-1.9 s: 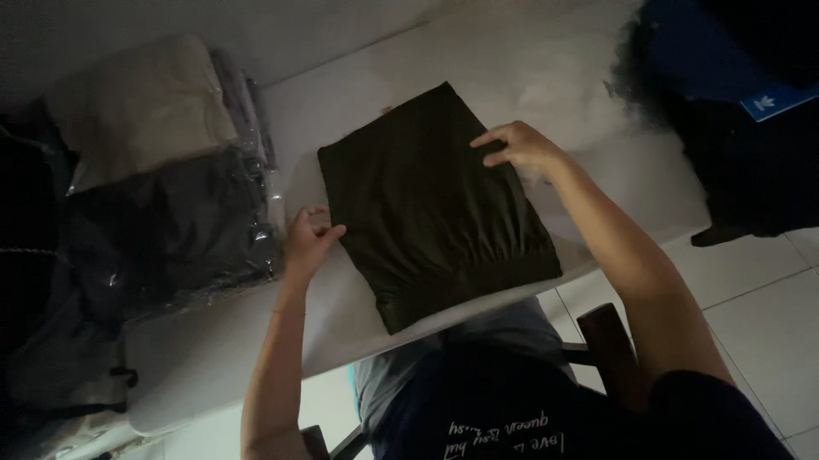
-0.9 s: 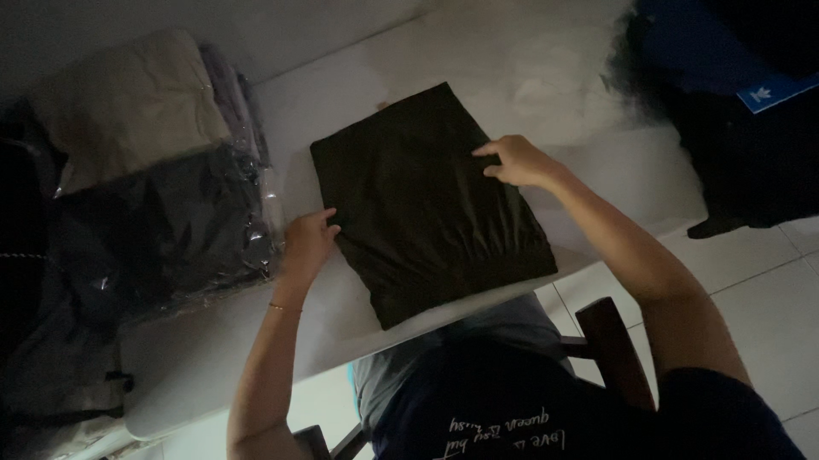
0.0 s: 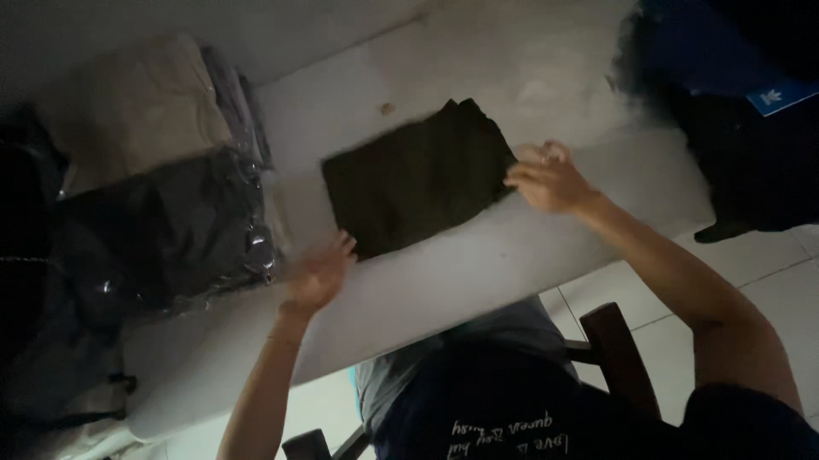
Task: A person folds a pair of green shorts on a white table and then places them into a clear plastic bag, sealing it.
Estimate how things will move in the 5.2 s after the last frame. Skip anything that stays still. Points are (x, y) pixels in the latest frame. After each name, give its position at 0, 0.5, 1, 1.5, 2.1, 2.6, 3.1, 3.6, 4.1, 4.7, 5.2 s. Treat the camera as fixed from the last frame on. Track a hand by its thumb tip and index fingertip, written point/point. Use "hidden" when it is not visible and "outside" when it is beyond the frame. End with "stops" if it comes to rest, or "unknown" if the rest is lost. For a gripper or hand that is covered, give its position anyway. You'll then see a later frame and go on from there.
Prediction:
dark green shorts: (417, 179) (430, 193) stops
left hand: (345, 245)/(342, 231) (356, 219)/(339, 201) (349, 176)/(338, 174) (346, 172)/(336, 172) (397, 178)/(387, 163) (402, 189)/(389, 163) (471, 185)/(457, 161) (470, 189)/(459, 163) (381, 202)/(376, 188) (358, 263)/(364, 260) (341, 261)/(343, 260)
right hand: (516, 183)/(511, 181) (499, 165)/(501, 155) (487, 128)/(498, 122) (486, 138)/(505, 136) (460, 150)/(465, 139) (469, 143)/(477, 115) (536, 217)/(537, 215) (552, 207)/(555, 210) (445, 160)/(448, 132) stops

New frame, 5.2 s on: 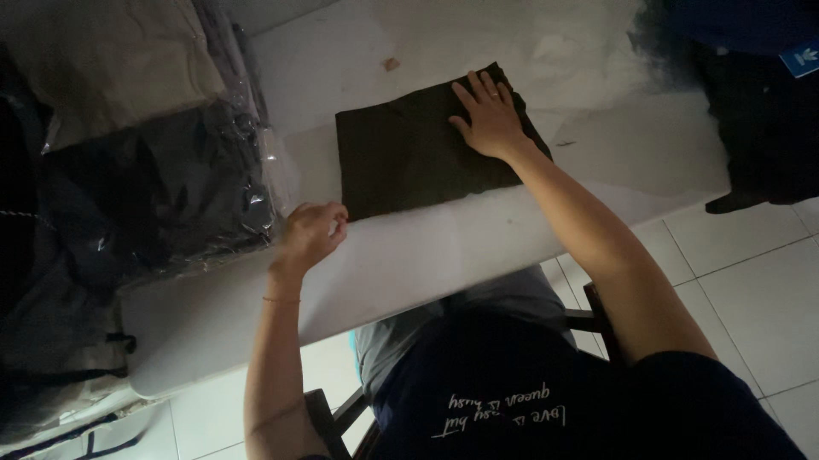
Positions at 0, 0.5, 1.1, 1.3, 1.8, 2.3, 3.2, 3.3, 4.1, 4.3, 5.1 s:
dark green shorts: (435, 144) (434, 146) (440, 145) (439, 144) (439, 140) (438, 142) (417, 137) (420, 137) (427, 134) stops
left hand: (340, 221)/(342, 219) (328, 220)/(325, 217) (441, 168)/(436, 135) (419, 160)/(405, 127) (369, 143)/(335, 125) (356, 124)/(332, 137) (365, 118)/(364, 97) (389, 129)/(373, 104) (392, 113)/(374, 81) (494, 79)/(484, 56) (526, 39)/(531, 26)
right hand: (451, 116)/(455, 83) (451, 115)/(454, 84) (452, 117)/(455, 85) (451, 116)/(455, 88) (456, 105)/(464, 72) (485, 100)/(508, 90) (429, 105)/(423, 80) (411, 119)/(412, 90) (535, 37)/(546, 19) (535, 54)/(548, 26) (530, 35)/(531, 33)

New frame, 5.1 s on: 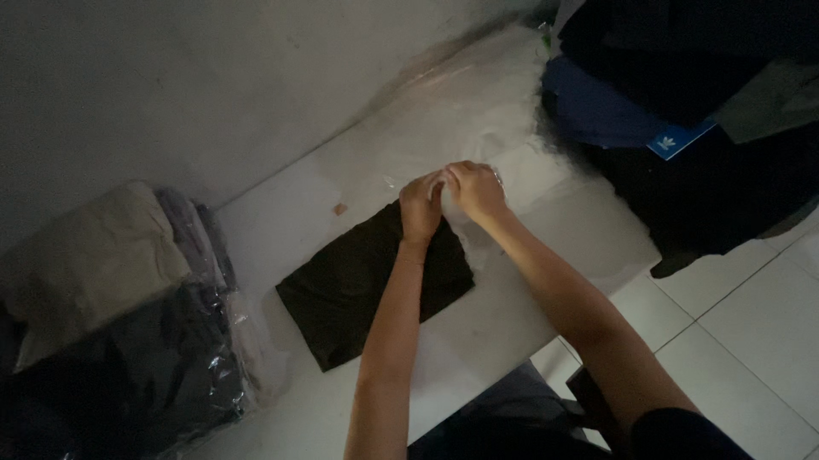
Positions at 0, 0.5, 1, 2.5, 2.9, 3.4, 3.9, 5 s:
dark green shorts: (375, 281) (375, 281) (375, 281) (373, 280) (425, 237) (408, 250) (389, 253) (428, 221)
clear plastic bag: (454, 179) (428, 184) (355, 295) (326, 315) (326, 325) (324, 320) (310, 326) (355, 311)
left hand: (442, 179)/(444, 169) (389, 184)/(394, 171) (274, 328)/(298, 310) (350, 320)/(321, 289) (345, 352)/(326, 300) (368, 334)/(363, 308) (336, 322)/(318, 337) (375, 327)/(358, 309)
right hand: (446, 173)/(448, 170) (456, 158)/(464, 150) (398, 235)/(399, 208) (415, 260)/(427, 223) (478, 204)/(493, 165) (438, 216)/(428, 195) (372, 286)/(367, 258) (453, 215)/(426, 172)

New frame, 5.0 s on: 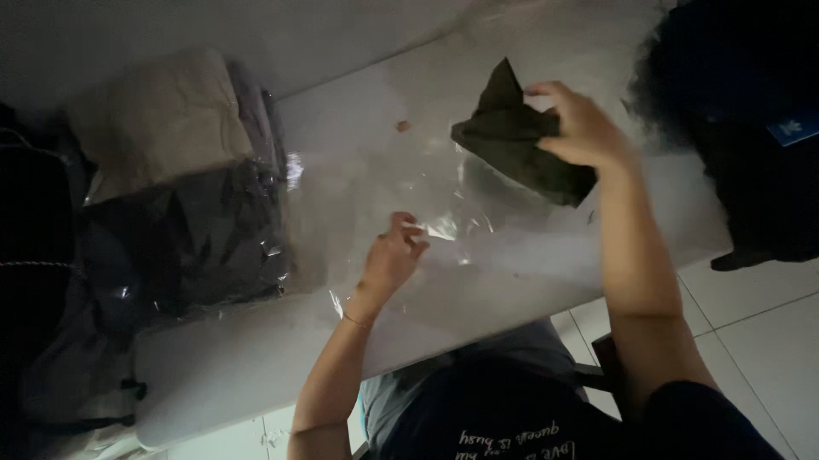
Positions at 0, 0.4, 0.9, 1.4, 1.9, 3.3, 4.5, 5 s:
dark green shorts: (525, 141) (482, 195) (459, 241) (452, 215) (454, 253) (426, 220) (420, 208) (417, 206)
clear plastic bag: (409, 224) (384, 257) (374, 245) (378, 239) (377, 240) (406, 201) (429, 218) (427, 223)
left hand: (425, 244)/(412, 223) (418, 234)/(408, 230) (404, 216)/(399, 215) (379, 233)/(390, 220) (395, 227)/(408, 186) (415, 259)/(393, 251) (460, 312)/(459, 302) (510, 339)/(496, 283)
right hand: (543, 145)/(527, 91) (513, 190)/(480, 151) (468, 225)/(431, 229) (454, 207)/(453, 186) (443, 235)/(434, 224) (434, 201)/(431, 184) (454, 187)/(438, 172) (414, 233)/(421, 198)

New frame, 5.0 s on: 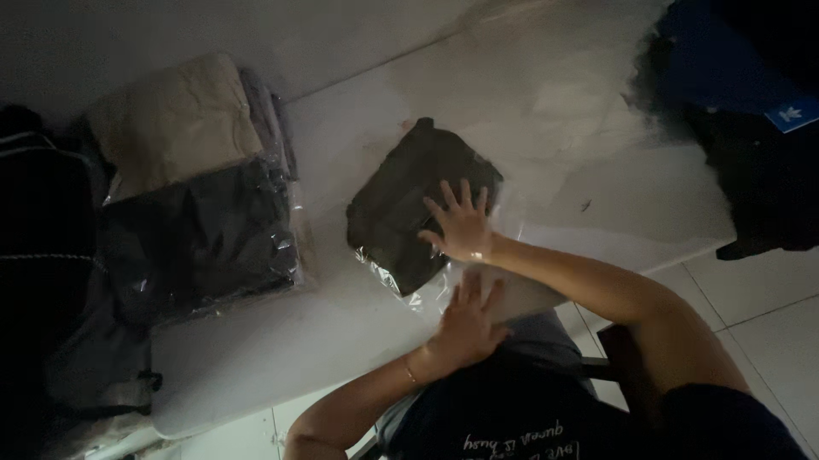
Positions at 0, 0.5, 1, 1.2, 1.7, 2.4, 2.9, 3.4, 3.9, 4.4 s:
dark green shorts: (421, 204) (414, 199) (411, 195) (408, 200) (427, 192) (429, 188) (430, 185) (432, 184) (433, 183) (433, 235)
clear plastic bag: (431, 221) (424, 218) (421, 214) (418, 218) (433, 208) (440, 206) (440, 202) (441, 202) (442, 201) (452, 236)
left hand: (515, 333)/(500, 278) (473, 287)/(475, 275) (467, 271)/(468, 273) (473, 274)/(472, 281) (478, 272)/(482, 272) (445, 236)/(415, 208) (454, 242)/(425, 213) (455, 243)/(425, 214) (456, 241)/(425, 214) (375, 185)/(372, 187)
right hand: (418, 231)/(425, 198) (415, 215)/(421, 187) (353, 253)/(339, 239) (344, 255)/(327, 241) (363, 233)/(360, 213) (421, 167)/(431, 143) (420, 165)/(430, 135) (418, 159)/(434, 129) (461, 189)/(467, 163) (449, 207)/(431, 187)

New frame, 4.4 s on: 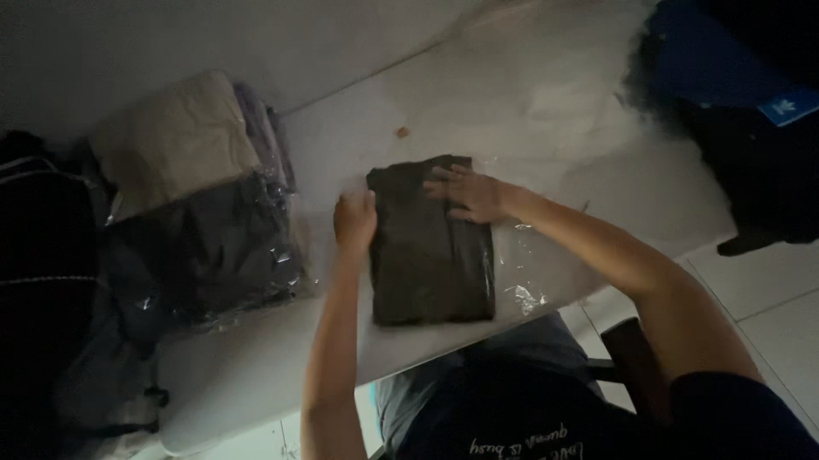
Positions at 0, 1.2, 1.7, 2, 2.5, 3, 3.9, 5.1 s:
dark green shorts: (431, 241) (423, 246) (421, 244) (417, 237) (417, 213) (410, 194) (408, 192) (405, 219)
clear plastic bag: (450, 241) (442, 243) (436, 242) (437, 237) (437, 223) (425, 214) (423, 216) (411, 238)
left hand: (372, 194)/(369, 197) (351, 177)/(339, 179) (426, 208)/(398, 190) (423, 207)/(398, 186) (438, 270)/(421, 230) (394, 274)/(395, 269) (389, 268)/(390, 257) (349, 258)/(344, 262)
right hand: (446, 214)/(428, 194) (438, 202)/(431, 167) (466, 242)/(449, 205) (454, 227)/(459, 186) (487, 253)/(481, 220) (493, 189)/(502, 172) (522, 256)/(525, 247) (366, 306)/(370, 271)

